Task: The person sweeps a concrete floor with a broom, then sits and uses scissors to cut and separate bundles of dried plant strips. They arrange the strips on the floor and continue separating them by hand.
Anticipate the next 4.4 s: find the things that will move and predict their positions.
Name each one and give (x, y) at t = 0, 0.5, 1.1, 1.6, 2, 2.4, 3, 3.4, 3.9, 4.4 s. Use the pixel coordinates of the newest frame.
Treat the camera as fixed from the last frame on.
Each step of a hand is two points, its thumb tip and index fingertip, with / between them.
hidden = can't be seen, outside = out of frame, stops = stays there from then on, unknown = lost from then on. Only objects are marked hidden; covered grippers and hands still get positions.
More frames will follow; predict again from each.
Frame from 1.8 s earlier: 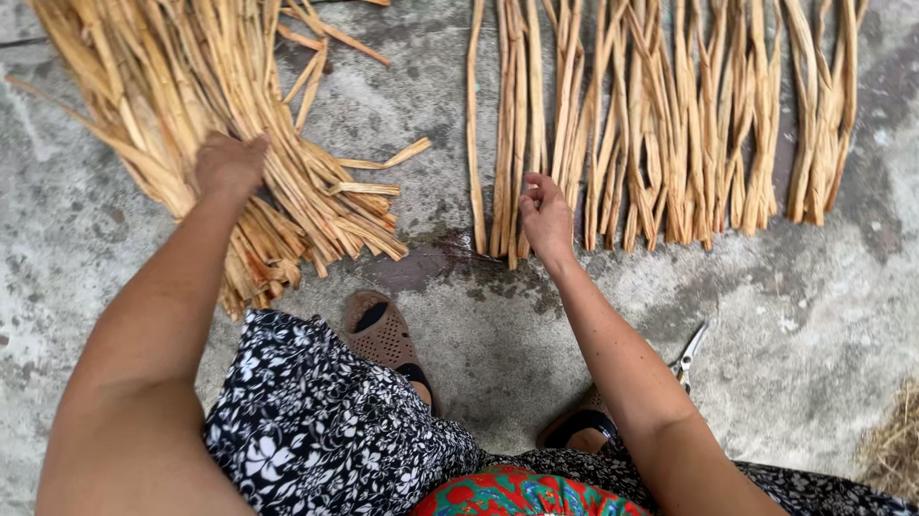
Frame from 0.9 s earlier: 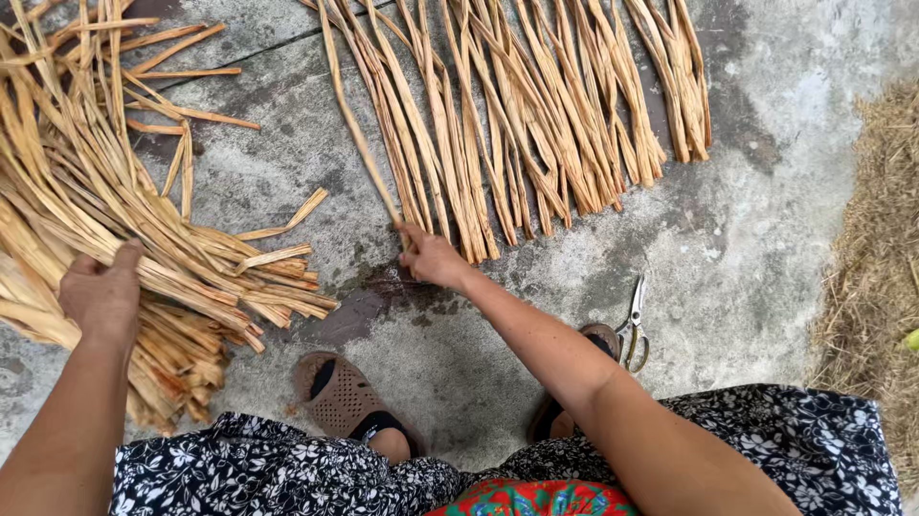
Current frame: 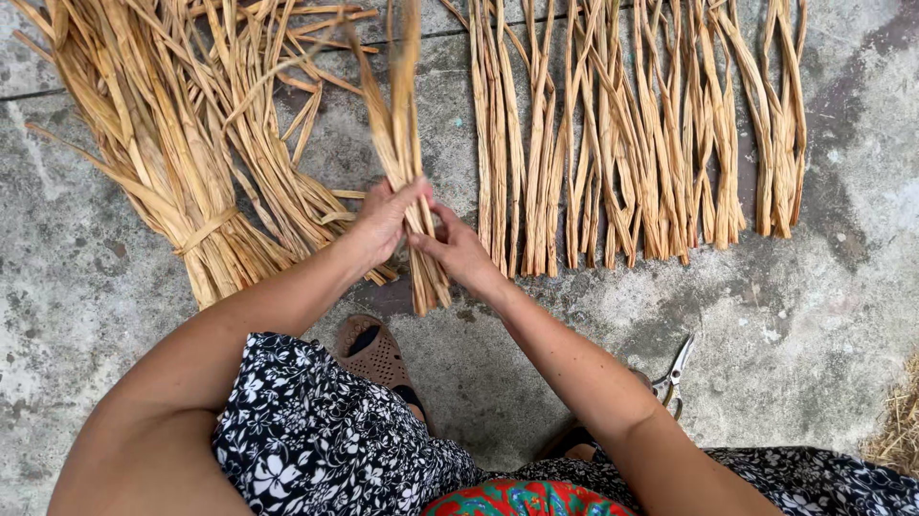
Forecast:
small handful of dried strips: (402, 158) (415, 145) (438, 180) (436, 185) (440, 180) (433, 162) stops
thick handful of dried strips: (266, 158) (266, 158) (266, 158) (266, 158) (266, 158) (266, 158) (266, 158) (261, 148) (265, 146) (241, 155)
left hand: (422, 180)/(421, 179) (436, 189)/(438, 163) (425, 203)/(418, 183) (417, 229)/(401, 199) (393, 224)/(380, 195) (283, 196)/(246, 181) (233, 190)/(195, 205) (319, 189)/(237, 194) (290, 196)/(247, 175) (257, 189)/(227, 183)
right hand: (409, 237)/(420, 203) (432, 209)/(429, 183) (437, 232)/(435, 243) (450, 239)/(451, 248) (465, 246)/(475, 238) (481, 239)/(483, 215) (464, 237)/(464, 216) (455, 239)/(456, 219) (458, 245)/(456, 220) (443, 247)/(438, 229)

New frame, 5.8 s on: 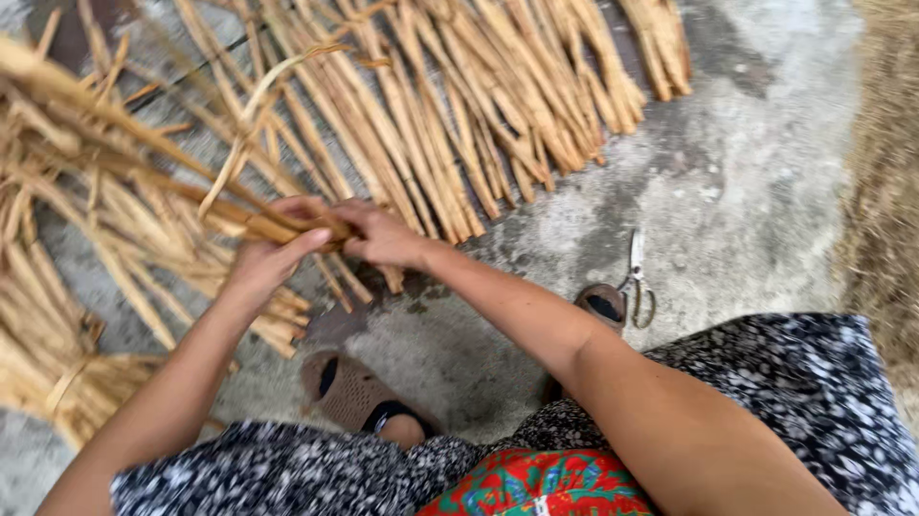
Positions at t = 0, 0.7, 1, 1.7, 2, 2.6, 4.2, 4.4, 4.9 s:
thick handful of dried strips: (201, 179) (266, 177) (269, 175) (300, 160) (347, 156) (329, 161) outside outside (692, 13)
left hand: (321, 229)/(315, 203) (317, 171)/(304, 141) (347, 204)/(343, 172) (329, 146)/(338, 153) (345, 184)/(339, 151) (334, 180)/(335, 187) outside (474, 5)/outside (340, 167)/(341, 158)
right hand: (334, 244)/(304, 209) (329, 220)/(330, 213) (347, 211)/(343, 206) (339, 214)/(351, 187) (359, 189)/(354, 166) (352, 199)/(351, 176) outside (672, 43)/(669, 36) (695, 29)/(710, 20)

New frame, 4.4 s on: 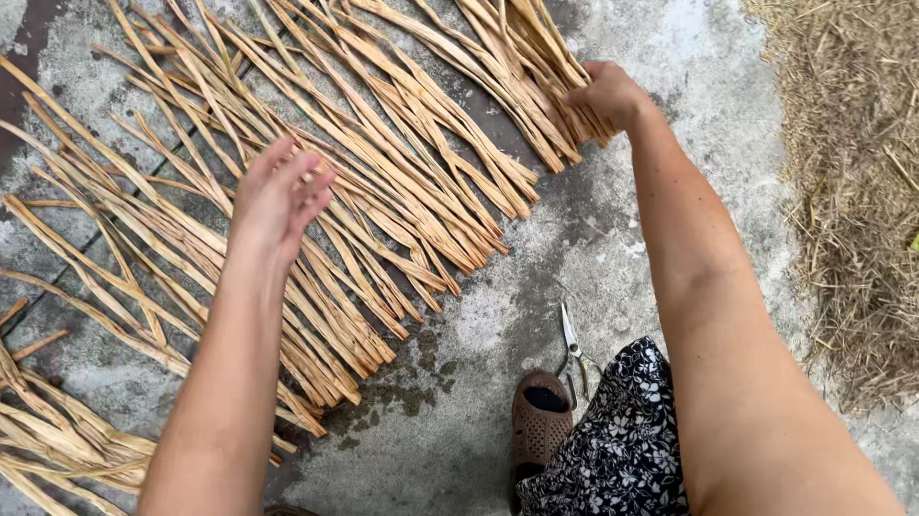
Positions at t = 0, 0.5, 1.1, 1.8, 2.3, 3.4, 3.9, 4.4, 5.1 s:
thick handful of dried strips: (546, 57) (565, 72) (505, 47) (98, 409) (98, 409) hidden hidden hidden hidden
loose bunch of dried strips: (65, 423) (65, 423) (65, 423) (65, 423) (137, 392) (84, 456) outside (103, 414) (144, 429)
left hand: (309, 153)/(290, 137) (232, 327)/(237, 310) outside (111, 440)/(86, 464) (206, 380)/(153, 393) (164, 451)/(165, 418) outside (32, 416)/(59, 378) (189, 423)/(205, 409)
right hand: (564, 93)/(562, 83) (589, 67)/(605, 51) (529, 67)/(521, 39) (286, 384)/(263, 373) (246, 457)/(225, 420) outside/(215, 455) (242, 477)/(237, 447) (223, 448)/(244, 394) (275, 403)/(288, 379)

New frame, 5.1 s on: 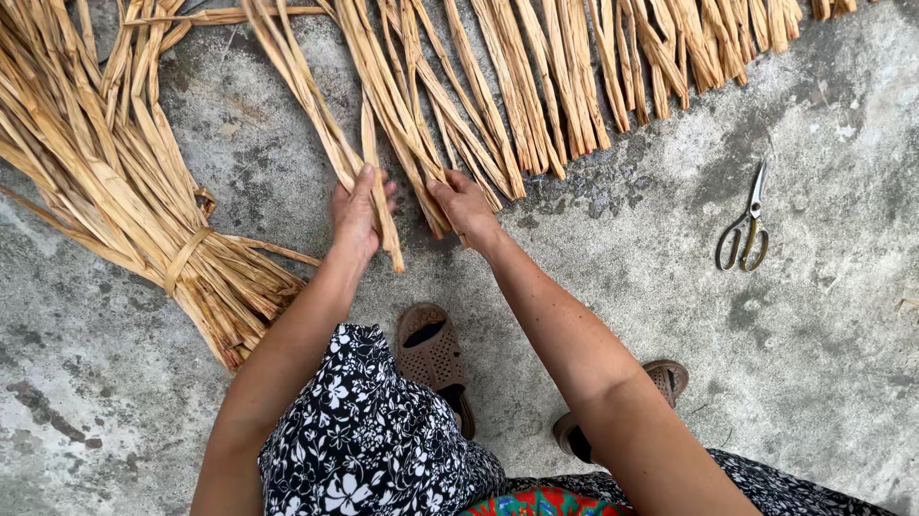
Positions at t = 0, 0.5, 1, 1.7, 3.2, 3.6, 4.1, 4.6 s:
large bundle of dried plant strips: (115, 193) (115, 193) (115, 193) (115, 193) (110, 167) (121, 215) (210, 225) (310, 387)
loose bunch of dried strips: (366, 122) (368, 131) (348, 119) stops
left hand: (372, 158)/(377, 158) (372, 183)/(375, 185) (384, 215)/(343, 188) (416, 271)/(419, 250) (161, 208)/(27, 220) (158, 216)/(38, 231) (278, 160)/(183, 151) (389, 305)/(319, 302)
right hand: (433, 184)/(439, 174) (463, 202)/(472, 172) (482, 226)/(494, 214) (465, 211)/(477, 193) (710, 237)/(736, 233) (692, 252)/(712, 249) (684, 235)/(717, 231) (684, 232)/(700, 249)

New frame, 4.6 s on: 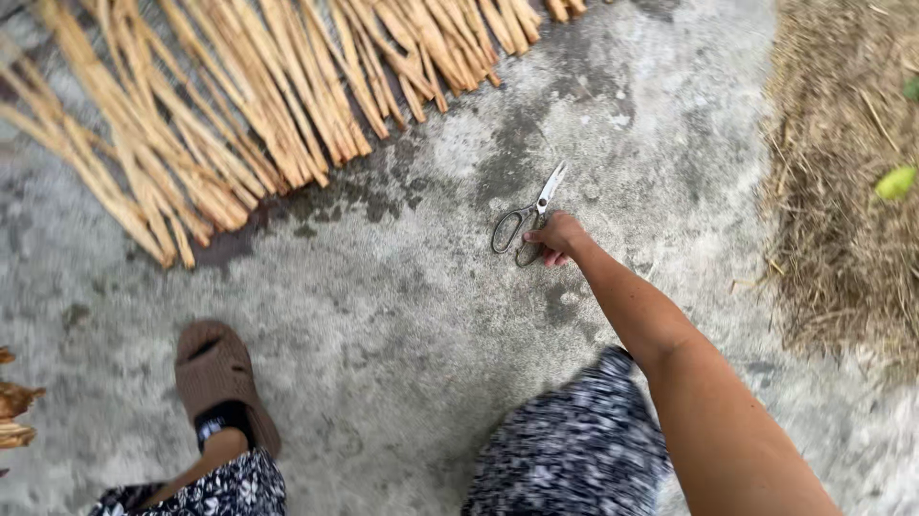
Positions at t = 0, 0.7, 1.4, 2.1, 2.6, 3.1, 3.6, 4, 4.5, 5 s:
large bundle of dried plant strips: (14, 409) outside outside (292, 389) (287, 393) (303, 387) (307, 398) (302, 414) (300, 442) (300, 442)
metal scissors: (536, 212) (536, 209) (570, 356) outside stops
thin dried binding strip: hidden hidden outside (336, 421) (333, 414) (339, 417) (332, 419) (318, 426) (334, 464) (336, 475)
left hand: (148, 323)/(96, 327) outside outside (266, 435)/(264, 418) (320, 425)/(313, 405) (294, 453)/(307, 436) (343, 433)/(292, 421) (320, 463)/(310, 424) (293, 467)/(285, 465) (338, 460)/(329, 446)
right hand: (527, 235)/(545, 251) (521, 226)/(536, 231) (685, 368)/(697, 350) (401, 389)/(391, 357) (348, 499)/(352, 430) outside (375, 476)/(368, 447) (361, 471)/(356, 418) (363, 503)/(357, 439) (371, 482)/(363, 427)

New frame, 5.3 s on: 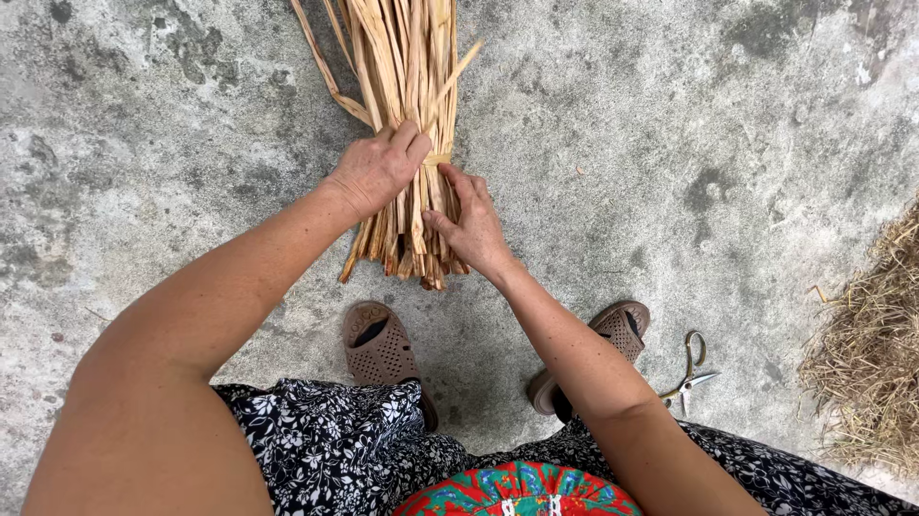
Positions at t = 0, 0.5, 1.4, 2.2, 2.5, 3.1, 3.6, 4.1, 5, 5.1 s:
large bundle of dried plant strips: (408, 115) (408, 115) (408, 115) (403, 106) (375, 116) (259, 133) (253, 132) (251, 124) stops
thin dried binding strip: (435, 156) (433, 159) (271, 124) (91, 259) stops
handful of dried strips: hidden hidden hidden hidden hidden (380, 140) (389, 148) (392, 137) (573, 79) (599, 75)
left hand: (403, 154)/(411, 145) (396, 159)/(402, 158) (247, 130)/(238, 150) (418, 141)/(370, 105) (385, 150)/(367, 150) (262, 147)/(171, 121) (336, 173)/(291, 138) (376, 140)/(378, 144) (338, 250)/(332, 231) (341, 255)/(343, 227)
right hand: (427, 215)/(445, 169) (425, 215)/(445, 165) (480, 167)/(474, 170) (430, 157)/(459, 138) (379, 177)/(396, 164) (376, 172)/(374, 168) (392, 186)/(389, 186) (389, 189)/(382, 186) (514, 122)/(524, 98) (528, 131)/(537, 105)

